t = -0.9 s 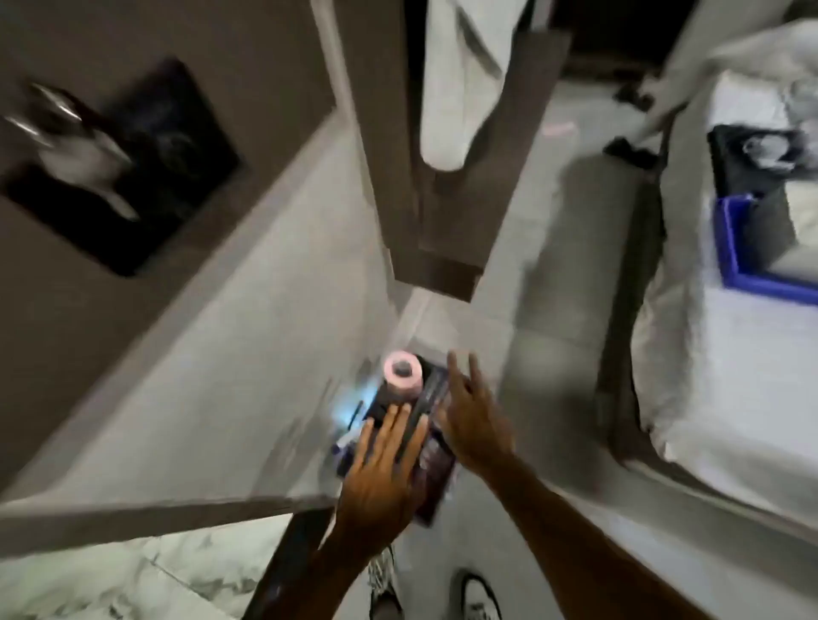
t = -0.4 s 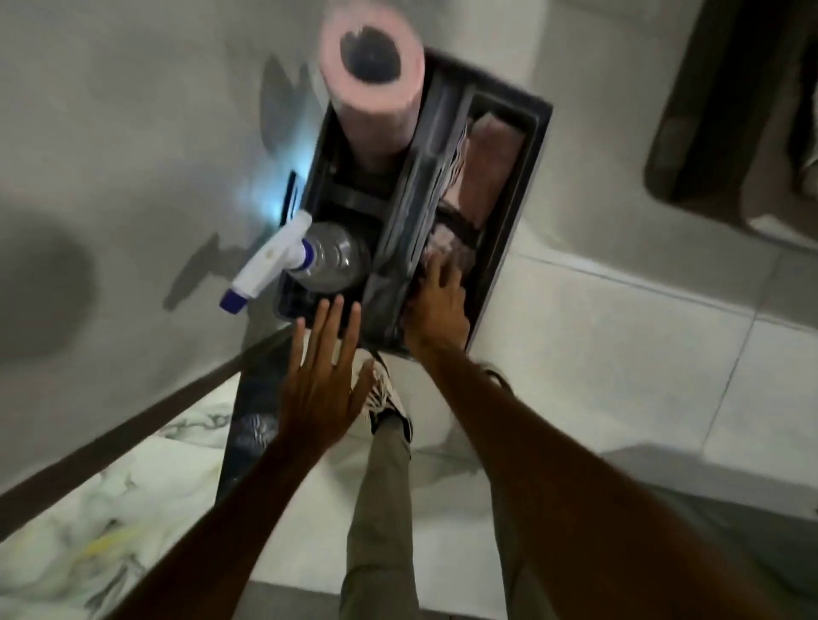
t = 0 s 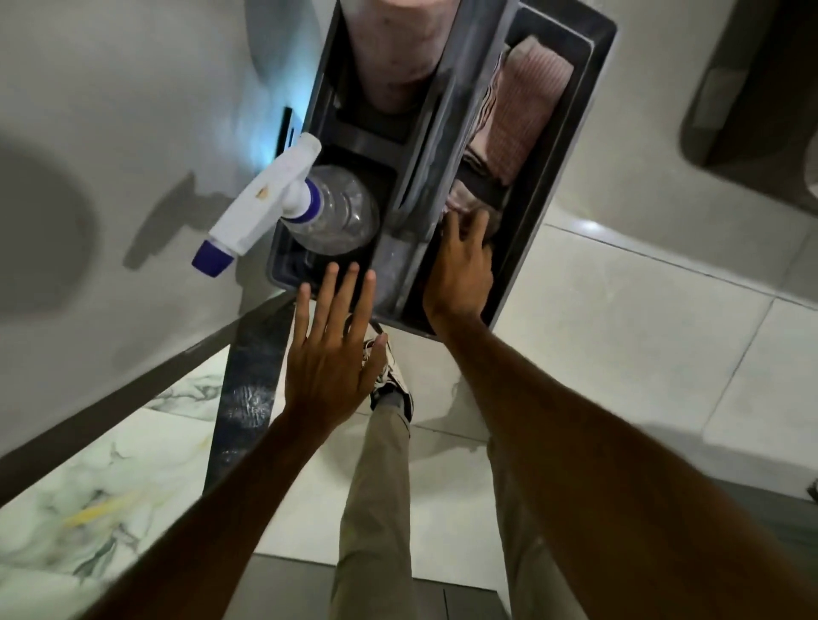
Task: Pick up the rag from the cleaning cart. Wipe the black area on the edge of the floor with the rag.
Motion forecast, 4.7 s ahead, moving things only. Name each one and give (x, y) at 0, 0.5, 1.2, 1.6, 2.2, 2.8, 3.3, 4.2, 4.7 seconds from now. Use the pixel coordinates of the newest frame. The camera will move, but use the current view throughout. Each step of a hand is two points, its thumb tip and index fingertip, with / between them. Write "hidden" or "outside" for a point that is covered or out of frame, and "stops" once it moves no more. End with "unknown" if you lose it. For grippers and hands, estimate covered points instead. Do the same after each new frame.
red and white striped rag: (464, 203) (467, 240) (196, 618) (246, 445) (241, 359) (258, 344) (271, 318) (278, 358) (260, 388)
left hand: (382, 327)/(362, 270) (387, 374)/(339, 318) outside (297, 512)/(267, 504) (313, 413)/(285, 406) (310, 409)/(284, 400) (308, 410)/(283, 401) (313, 429)/(289, 422) (306, 447)/(280, 443)
right hand: (430, 265)/(451, 210) (462, 253)/(482, 222) outside/(191, 601) (240, 444)/(238, 435) (257, 379)/(238, 363) (281, 361)/(257, 348) (283, 340)/(266, 320) (291, 376)/(270, 366) (277, 402)/(254, 394)

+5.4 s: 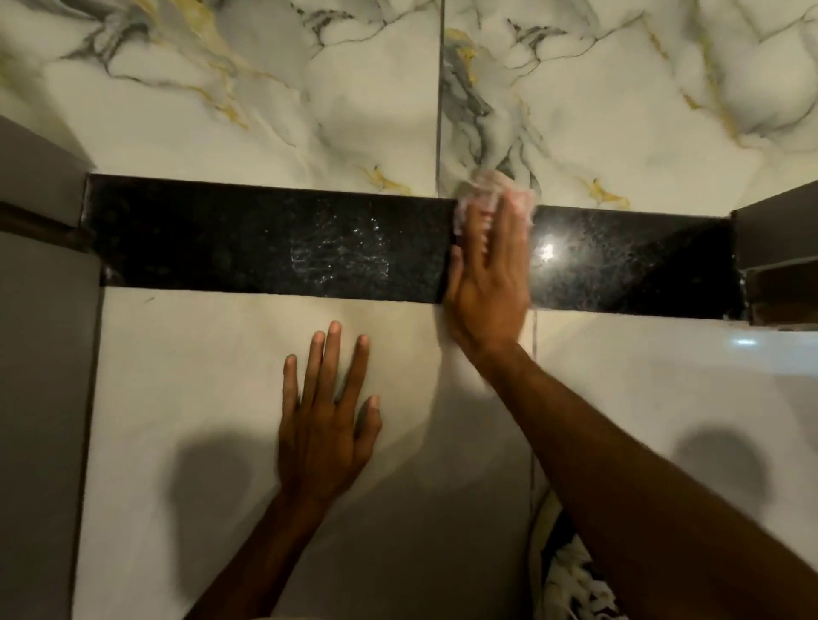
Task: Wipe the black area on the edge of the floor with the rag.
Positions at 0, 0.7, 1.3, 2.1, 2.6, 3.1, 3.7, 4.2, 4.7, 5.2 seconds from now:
red and white striped rag: (495, 215) (339, 274) (330, 275) (129, 223) (195, 226) (345, 220) (552, 287) (648, 291) (692, 286) (630, 328)
left hand: (370, 393)/(355, 337) (295, 400)/(265, 352) (257, 385)/(211, 344) (237, 382)/(189, 353) (243, 383)/(192, 352) (355, 394)/(328, 341) (441, 377)/(431, 318) (469, 374)/(467, 313) (481, 370)/(478, 311) (561, 360)/(566, 269)
right hand: (458, 244)/(486, 199) (348, 328)/(331, 276) (349, 320)/(324, 269) (165, 269)/(117, 214) (218, 279)/(187, 223) (345, 275)/(335, 213) (531, 323)/(553, 270) (607, 317)/(650, 268) (650, 309)/(689, 269) (612, 384)/(628, 317)

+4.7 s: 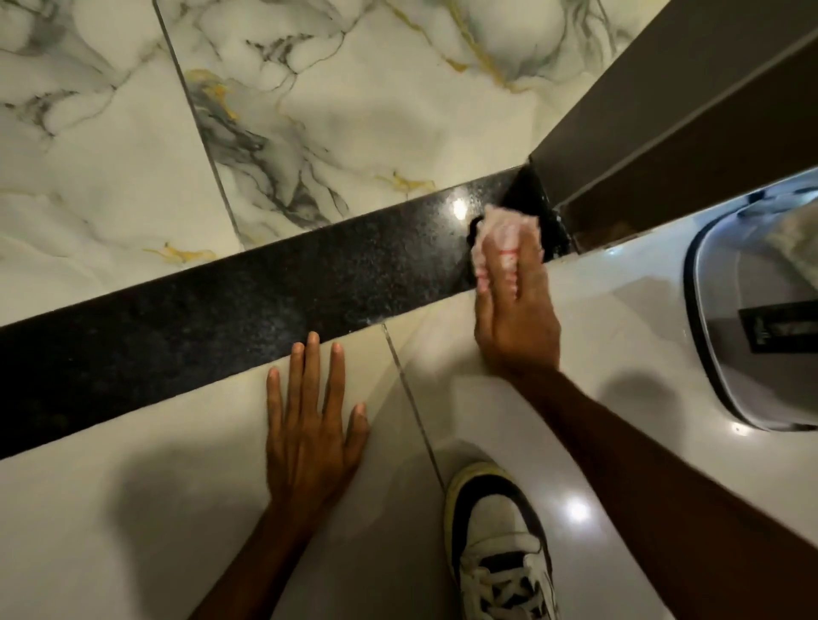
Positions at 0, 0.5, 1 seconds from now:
red and white striped rag: (506, 245) (460, 312) hidden
left hand: (354, 401)/(328, 346) (382, 386)/(350, 299) unknown
right hand: (482, 280)/(498, 231) (462, 371)/(455, 302) unknown

